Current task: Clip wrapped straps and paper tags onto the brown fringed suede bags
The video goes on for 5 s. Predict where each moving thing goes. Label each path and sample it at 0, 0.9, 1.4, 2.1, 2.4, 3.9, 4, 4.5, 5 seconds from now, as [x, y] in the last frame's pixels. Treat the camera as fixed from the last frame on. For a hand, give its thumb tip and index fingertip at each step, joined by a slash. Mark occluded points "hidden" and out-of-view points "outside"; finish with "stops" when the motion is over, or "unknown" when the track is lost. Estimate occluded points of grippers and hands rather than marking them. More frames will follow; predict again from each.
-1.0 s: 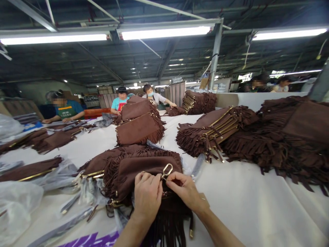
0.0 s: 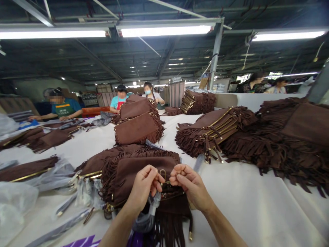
brown fringed suede bag: [141, 175] [141, 175] [141, 175] [141, 175] [141, 175] [145, 178] [145, 178] [141, 178] [140, 188]
coiled plastic-wrapped strap: [145, 214] [129, 211] [129, 211] [130, 216] [128, 216] [133, 220] [132, 219] [142, 190] hidden
left hand: [159, 168]/[160, 178] [165, 181]/[167, 185] [165, 181]/[167, 185] [161, 184]/[165, 187] [162, 183]/[165, 188] [123, 200]/[133, 194] [123, 195]/[130, 194] [122, 190]/[127, 191] [115, 211]/[125, 206]
right hand: [178, 174]/[176, 171] [171, 179]/[171, 177] [170, 178]/[172, 177] [168, 184]/[163, 185] [167, 184]/[165, 179] [137, 246]/[132, 220] outside/[130, 231] [146, 193]/[144, 188] [184, 201]/[179, 200]

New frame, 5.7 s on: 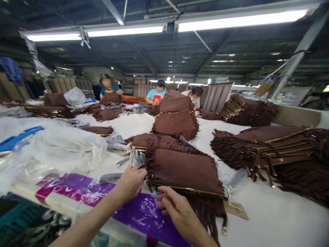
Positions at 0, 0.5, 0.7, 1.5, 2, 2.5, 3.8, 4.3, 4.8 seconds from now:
brown fringed suede bag: [184, 172] [186, 173] [186, 173] [186, 173] [186, 173] [186, 173] hidden [130, 91] hidden
brown fringed suede bag: hidden hidden hidden hidden hidden hidden [168, 158] [168, 158] [177, 160]
left hand: [141, 181]/[145, 180] [146, 190]/[148, 193] [153, 198]/[149, 205] [150, 178]/[147, 188] [155, 192]/[154, 195] [158, 198]/[155, 200] unknown
right hand: [162, 198]/[156, 191] [150, 198]/[153, 193] [158, 200]/[155, 197] [159, 203]/[159, 204] [158, 204]/[158, 207] [160, 204]/[160, 209] unknown

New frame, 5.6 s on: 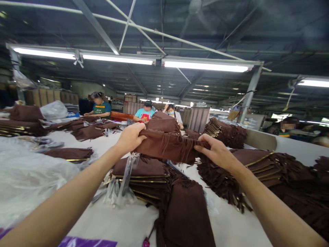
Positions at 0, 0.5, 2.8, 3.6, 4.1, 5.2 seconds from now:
brown fringed suede bag: [169, 145] [170, 199] [171, 214] stops
brown paper tag: hidden hidden [49, 230] outside outside outside
left hand: [144, 136]/[144, 135] [138, 167]/[143, 162] [64, 210]/[62, 214] outside [123, 217]/[125, 215] [124, 245]/[121, 238]
right hand: [196, 146]/[200, 148] [190, 178]/[188, 173] unknown

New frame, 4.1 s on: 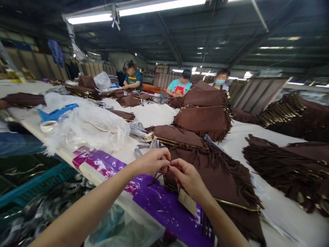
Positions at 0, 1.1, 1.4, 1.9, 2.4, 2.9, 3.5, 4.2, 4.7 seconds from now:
brown paper tag: [187, 202] [181, 197] [181, 196] [181, 196] [181, 197] [181, 197] [181, 196] [172, 193] [171, 193]
straight plastic-wrapped wrist strap: [139, 154] [139, 154] [138, 155] [127, 165] [124, 167] [133, 158] [138, 157] stops
left hand: [168, 165]/[169, 165] [166, 183]/[162, 178] [158, 174]/[157, 176] [157, 171]/[160, 174] [157, 169]/[160, 173] [160, 163]/[165, 165] [163, 174]/[162, 174] [165, 161]/[165, 164] [165, 168]/[166, 173]
right hand: [168, 167]/[166, 168] [172, 167]/[174, 173] [172, 170]/[173, 176] [172, 170]/[172, 176] [171, 171]/[170, 177] [167, 171]/[164, 174] [166, 168]/[167, 175] [168, 164]/[167, 169] [169, 164]/[169, 170]

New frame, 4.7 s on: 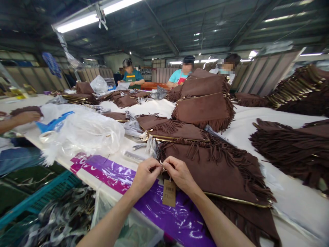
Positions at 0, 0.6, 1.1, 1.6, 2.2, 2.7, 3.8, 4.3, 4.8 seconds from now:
brown paper tag: [169, 193] [161, 187] [163, 184] [144, 186] stops
left hand: [161, 167]/[162, 173] [152, 165]/[151, 166] [154, 175]/[159, 178] [104, 165]/[112, 162] [105, 151]/[114, 145] [106, 153]/[116, 147] [181, 198]/[184, 207] [196, 181]/[195, 183] [192, 150]/[189, 156]
right hand: [164, 163]/[165, 169] [168, 183]/[161, 185] [161, 174]/[164, 181] [157, 171]/[160, 177] [128, 144]/[126, 144] [126, 136]/[129, 140] [177, 216]/[173, 208] [259, 230]/[248, 234] [204, 181]/[206, 191]

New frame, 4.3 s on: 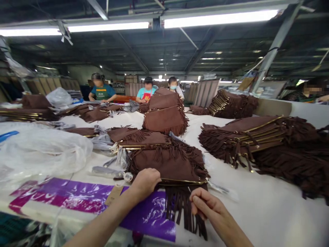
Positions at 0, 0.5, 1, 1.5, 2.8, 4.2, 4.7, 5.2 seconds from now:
brown fringed suede bag: [170, 165] [171, 167] [163, 170] [161, 167] hidden hidden hidden [157, 161]
coiled plastic-wrapped strap: hidden hidden hidden hidden hidden hidden outside [106, 167]
left hand: [160, 178]/[160, 181] [155, 153]/[152, 158] [149, 153]/[148, 159] [149, 154]/[148, 159] outside outside outside [95, 180]/[105, 173]
right hand: [190, 195]/[189, 203] [161, 173]/[163, 182] [154, 173]/[156, 180] [146, 169]/[148, 171] unknown

